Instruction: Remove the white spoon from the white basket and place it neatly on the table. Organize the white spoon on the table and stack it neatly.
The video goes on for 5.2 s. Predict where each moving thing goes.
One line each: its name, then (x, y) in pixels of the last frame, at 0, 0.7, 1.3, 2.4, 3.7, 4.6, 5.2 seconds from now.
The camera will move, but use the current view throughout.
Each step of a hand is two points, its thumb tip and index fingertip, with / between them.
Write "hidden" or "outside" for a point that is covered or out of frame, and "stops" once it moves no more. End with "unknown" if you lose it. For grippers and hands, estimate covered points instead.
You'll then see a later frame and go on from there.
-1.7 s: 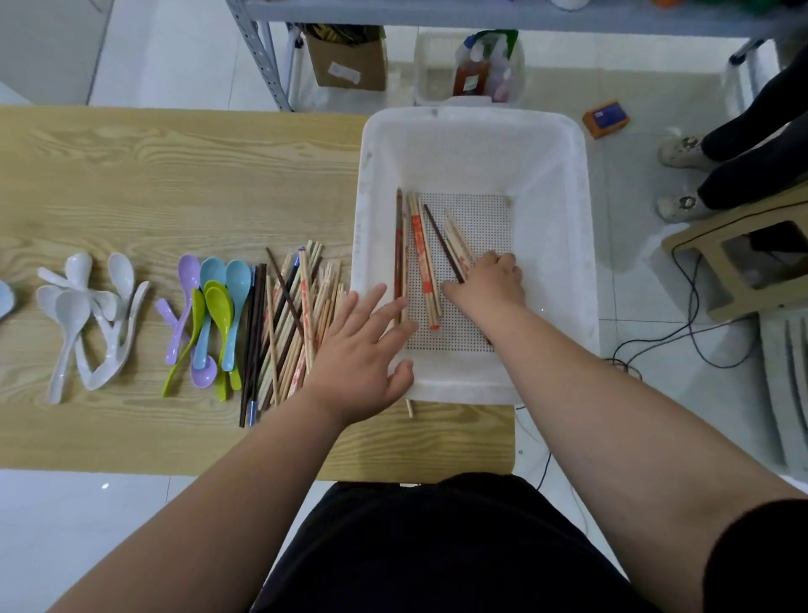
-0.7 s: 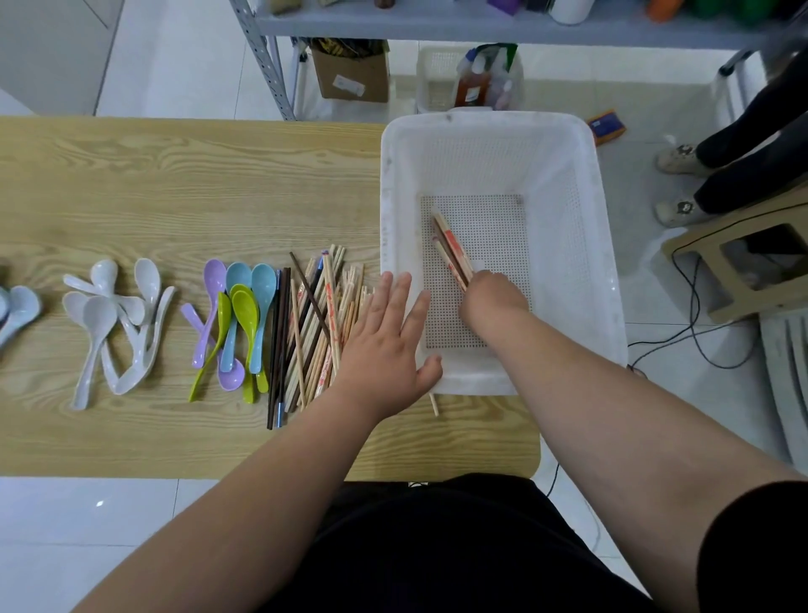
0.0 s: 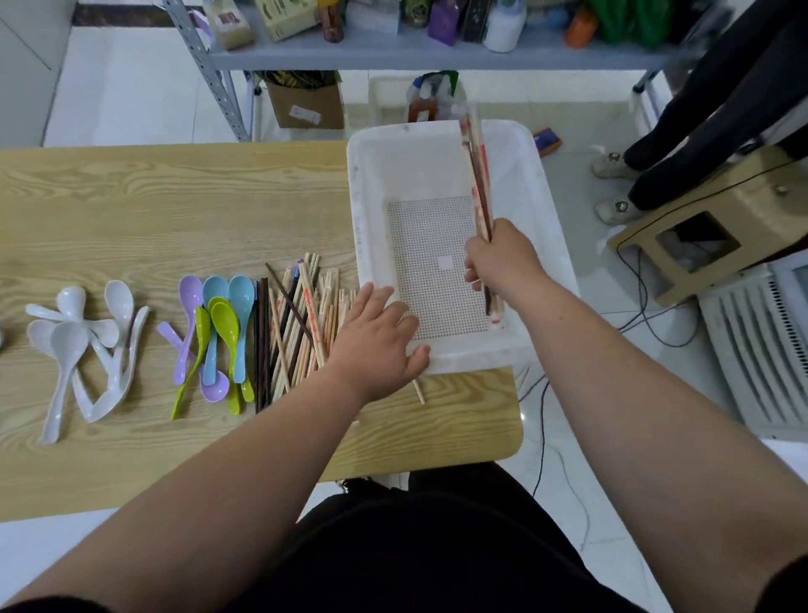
white plastic basket: (454, 243) (477, 221) stops
bunch of chopsticks: (481, 212) (301, 246) (300, 312) (324, 318) stops
left hand: (424, 345)/(407, 328) (283, 415)/(296, 385) (189, 411)/(216, 381) (350, 394)/(347, 338) outside outside outside
right hand: (473, 238)/(474, 238) (299, 290)/(297, 284) (317, 347)/(330, 316) (391, 370)/(380, 327) outside outside outside

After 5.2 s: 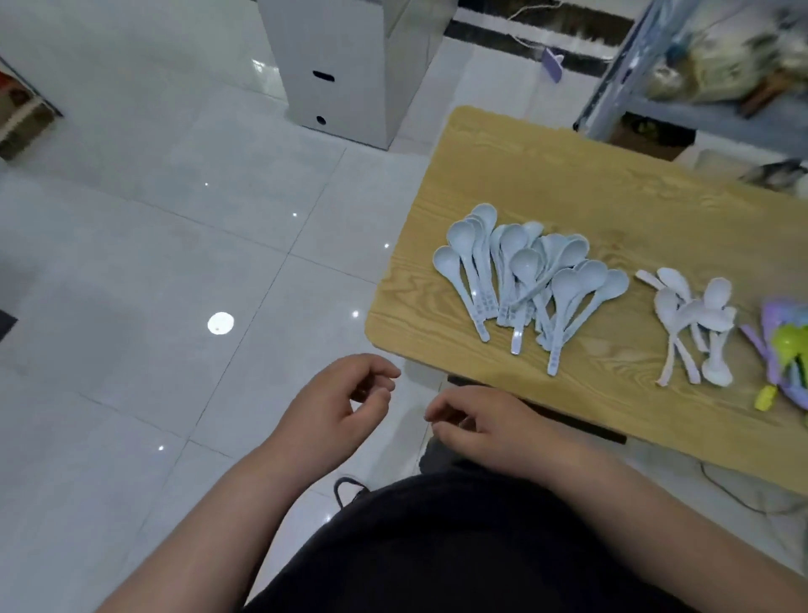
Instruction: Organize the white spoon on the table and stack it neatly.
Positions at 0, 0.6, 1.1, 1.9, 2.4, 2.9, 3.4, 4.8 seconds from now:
white soup spoon: (460, 288) (460, 288) (460, 298) (508, 276) (515, 283) (514, 300) (449, 304) (528, 188)
pair of white soup spoons: hidden (555, 284) (566, 289) (559, 236) (597, 291) (512, 268) (455, 284) (535, 176)
left hand: (383, 393)/(397, 376) (442, 264)/(437, 254) (440, 261)/(436, 254) (493, 204)/(502, 219) (488, 233)/(506, 248) (512, 202)/(517, 234) (448, 223)/(442, 247) (506, 178)/(515, 163)
right hand: (434, 425)/(424, 421) (525, 291)/(544, 280) (536, 300)/(558, 287) (571, 253)/(578, 260) (602, 305)/(593, 290) (528, 268)/(510, 268) (454, 336)/(466, 329) (552, 193)/(555, 183)

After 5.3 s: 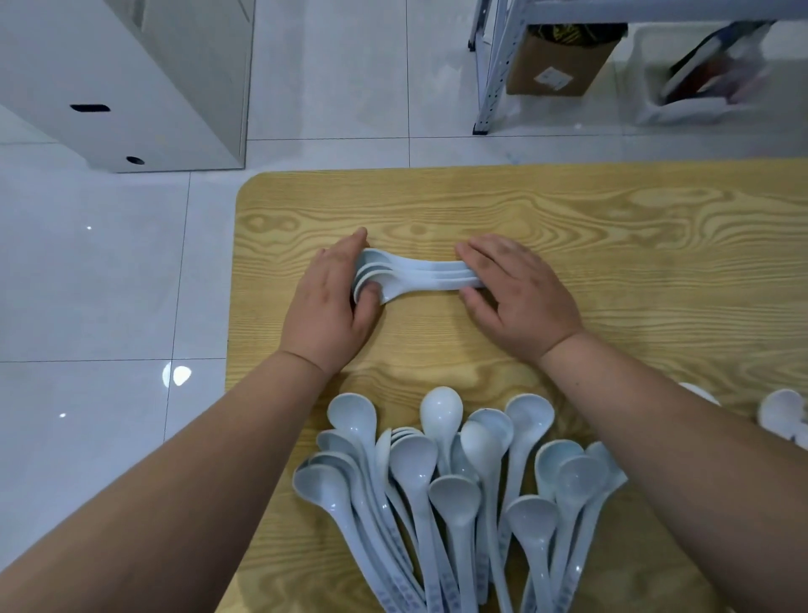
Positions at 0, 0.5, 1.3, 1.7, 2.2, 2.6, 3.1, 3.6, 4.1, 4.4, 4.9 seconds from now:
white soup spoon: (414, 282) (414, 291) (433, 297) (433, 297) (433, 297) (433, 297) (433, 297) (433, 297) (433, 297) (427, 287) (418, 274)
small stack of white soup spoons: (353, 516) (353, 516) (353, 541) (321, 580) outside outside outside (390, 502) (444, 325) (436, 309) (417, 300)
left hand: (370, 283)/(357, 234) (382, 289)/(352, 227) (325, 498)/(310, 488) (275, 542)/(263, 531) (202, 612)/(248, 596) outside outside (326, 518)/(352, 478) (404, 342)/(394, 317) (397, 317)/(388, 296) (385, 305)/(376, 256)
right hand: (468, 282)/(464, 244) (463, 292)/(463, 240) (413, 569)/(413, 518) (364, 600)/(381, 537) outside outside outside (455, 515)/(441, 455) (484, 336)/(482, 314) (473, 319)/(468, 298) (462, 304)/(451, 260)

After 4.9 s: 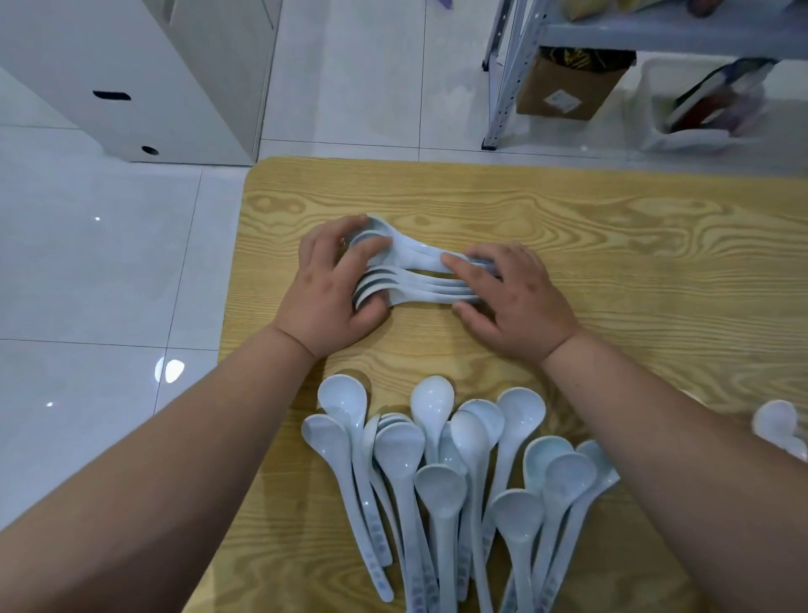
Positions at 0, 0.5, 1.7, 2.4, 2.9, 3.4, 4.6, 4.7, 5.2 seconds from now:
pair of white soup spoons: (412, 250) (418, 257) (418, 247) (414, 237) (419, 229) stops
white soup spoon: hidden hidden hidden hidden (563, 510) (563, 510) (553, 605) outside outside
pair of white soup spoons: hidden hidden hidden hidden (525, 529) (525, 529) (589, 550) (596, 544) outside
left hand: (384, 290)/(379, 242) (381, 287)/(374, 234) (376, 276)/(367, 213) (374, 296)/(359, 216) outside outside (506, 550)/(513, 568) (500, 596)/(496, 611) outside
right hand: (461, 296)/(452, 252) (455, 298)/(458, 246) (456, 289)/(461, 238) (449, 308)/(463, 226) outside outside (573, 556)/(585, 563) (593, 566)/(596, 558) outside

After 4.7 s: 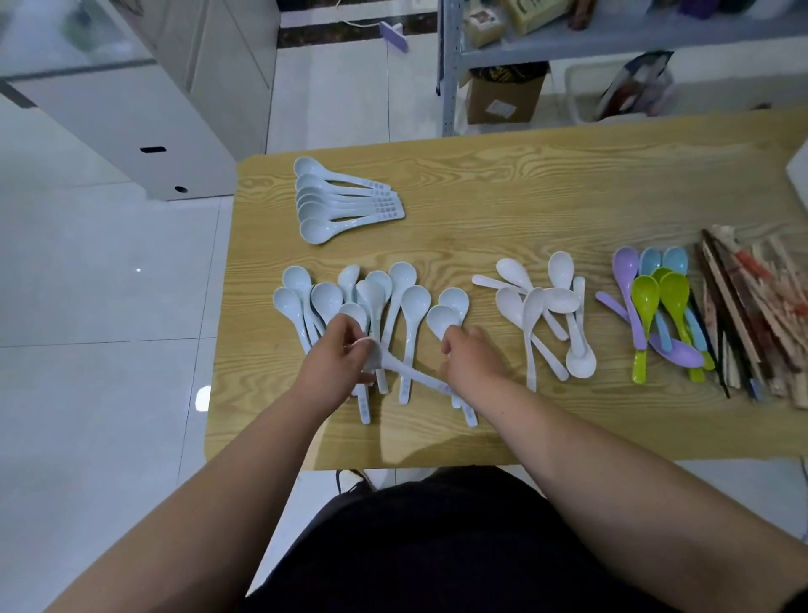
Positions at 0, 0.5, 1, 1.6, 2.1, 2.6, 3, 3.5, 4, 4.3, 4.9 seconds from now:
white soup spoon: (398, 365) (316, 396) (259, 416) (257, 412) (282, 283) (360, 130) (334, 154) (323, 172) (329, 180) stops
pair of white soup spoons: (451, 348) (350, 374) (258, 412) (256, 403) (281, 279) (358, 135) (334, 162) (327, 181) (332, 187) stops
left hand: (365, 338)/(361, 342) (267, 339)/(296, 363) (231, 368)/(259, 387) (227, 395)/(243, 378) (257, 283)/(272, 265) (339, 234)/(323, 185) (335, 227)/(329, 194) (334, 225)/(321, 186) (326, 224)/(296, 175) (324, 221)/(302, 181) (328, 221)/(305, 181)
right hand: (451, 361)/(449, 352) (367, 390)/(351, 376) (278, 425)/(267, 411) (280, 447)/(282, 433) (310, 289)/(319, 300) (376, 150)/(378, 153) (350, 167)/(351, 153) (340, 223)/(350, 181) (348, 230)/(355, 183) (352, 225)/(357, 185) (359, 224)/(370, 185)

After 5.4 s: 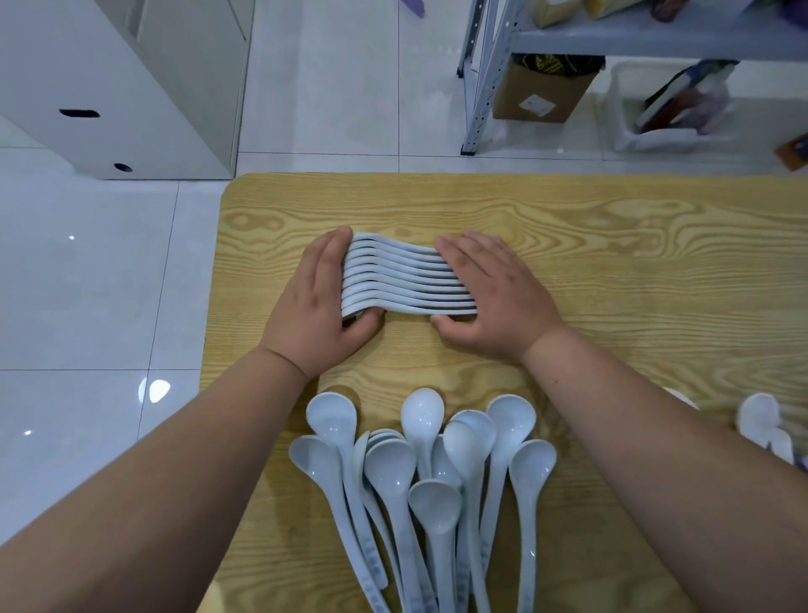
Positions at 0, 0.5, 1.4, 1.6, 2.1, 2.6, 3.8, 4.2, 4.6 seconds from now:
white soup spoon: (401, 246) (406, 240) (395, 218) (400, 223) stops
white soup spoon: (336, 502) (336, 502) (336, 502) (336, 502) (336, 502) (314, 567) outside outside outside
white soup spoon: (399, 506) (399, 506) (399, 506) (399, 506) (399, 506) (398, 500) outside outside outside
white soup spoon: hidden hidden hidden hidden hidden hidden (363, 586) (372, 512) outside
left hand: (377, 304)/(342, 231) (381, 304)/(338, 223) (379, 303)/(341, 225) (375, 305)/(345, 231) (311, 404)/(303, 366) (249, 533)/(276, 500) (215, 612)/(239, 596) (239, 602)/(256, 579) (243, 608)/(258, 595)
right hand: (437, 313)/(441, 238) (437, 314)/(451, 232) (440, 308)/(450, 237) (442, 306)/(451, 238) (470, 405)/(464, 367) (392, 606)/(416, 526) outside (408, 570)/(404, 521) outside/(354, 598)

